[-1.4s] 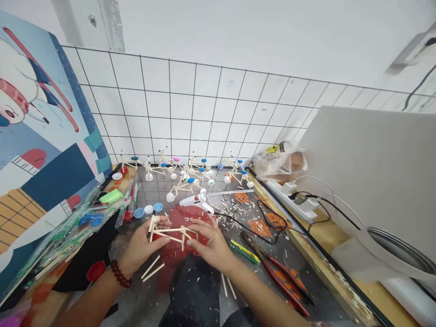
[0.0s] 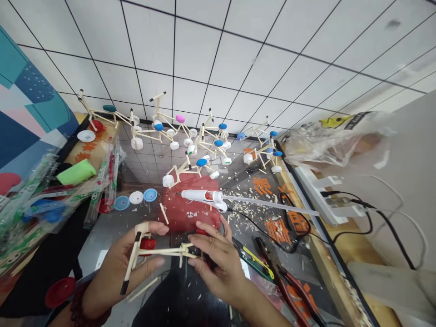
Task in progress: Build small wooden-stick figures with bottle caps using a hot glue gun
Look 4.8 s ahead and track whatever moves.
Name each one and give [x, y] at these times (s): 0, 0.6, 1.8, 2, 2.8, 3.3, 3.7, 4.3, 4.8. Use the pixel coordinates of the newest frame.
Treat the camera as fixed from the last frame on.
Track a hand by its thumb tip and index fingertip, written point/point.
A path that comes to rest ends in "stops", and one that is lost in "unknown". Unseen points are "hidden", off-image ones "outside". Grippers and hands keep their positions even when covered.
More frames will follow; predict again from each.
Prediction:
wooden-stick bicycle figure with red caps: [166, 253] [163, 251] [159, 242] [158, 241] [162, 240] [162, 240] [164, 240] [158, 252] [156, 259]
left hand: [163, 257]/[163, 230] [162, 261]/[160, 225] [145, 260]/[148, 217] [143, 261]/[147, 214] [145, 257]/[150, 220] [148, 258]/[151, 219] [148, 255]/[151, 216] [153, 260]/[151, 245] [154, 263]/[157, 257]
right hand: [192, 259]/[188, 241] [188, 258]/[187, 243] [189, 250]/[183, 236] [190, 251]/[182, 239] [190, 250]/[187, 238] [188, 250]/[185, 238] [186, 254]/[190, 237] [189, 250]/[179, 250] [187, 254]/[179, 258]

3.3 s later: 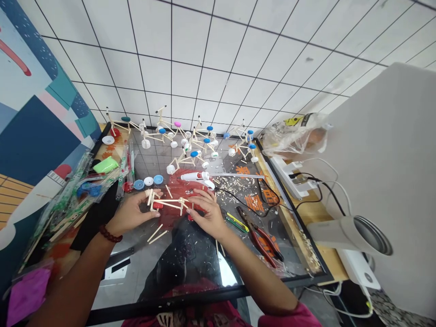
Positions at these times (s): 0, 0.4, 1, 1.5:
left hand: [163, 213]/[162, 193] [162, 212]/[161, 191] [166, 210]/[164, 205] [167, 210]/[168, 211]
right hand: [188, 210]/[186, 202] [187, 212]/[189, 201] [188, 209]/[182, 209] [187, 210]/[182, 212]

